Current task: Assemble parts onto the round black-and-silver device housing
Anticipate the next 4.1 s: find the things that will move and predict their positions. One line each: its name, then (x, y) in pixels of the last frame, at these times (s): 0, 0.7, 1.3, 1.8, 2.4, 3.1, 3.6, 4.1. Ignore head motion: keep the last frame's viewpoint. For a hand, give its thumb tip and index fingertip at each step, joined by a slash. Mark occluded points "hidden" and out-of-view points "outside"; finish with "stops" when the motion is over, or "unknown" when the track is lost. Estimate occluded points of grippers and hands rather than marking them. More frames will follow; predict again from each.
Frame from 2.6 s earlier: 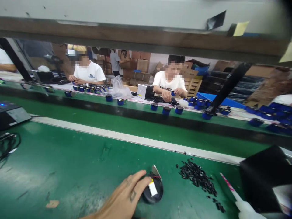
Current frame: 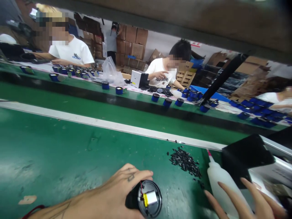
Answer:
round black-and-silver device housing: (147, 198) (142, 203) (126, 208) (141, 190) (140, 196) (141, 202) (142, 201) (144, 201)
small black plastic part: hidden hidden hidden hidden (128, 163) (132, 180) (134, 179) (135, 182)
left hand: outside/(151, 176) (136, 186)/(140, 173) (124, 161)/(132, 183) (122, 148)/(122, 151) (129, 167)/(131, 161) (133, 179)/(135, 175) (136, 174)/(135, 178) (136, 177)/(134, 183)

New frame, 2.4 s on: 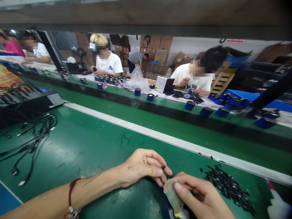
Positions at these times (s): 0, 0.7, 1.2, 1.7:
round black-and-silver device housing: (176, 205) (180, 213) stops
small black plastic part: (163, 168) (170, 186) (170, 186) (171, 189)
left hand: (167, 172)/(165, 166) (172, 186)/(171, 182) (174, 182)/(169, 185) (173, 185)/(168, 189)
right hand: (172, 182)/(168, 193) (174, 187)/(171, 204) (175, 189)/(174, 205) (176, 191)/(175, 207)

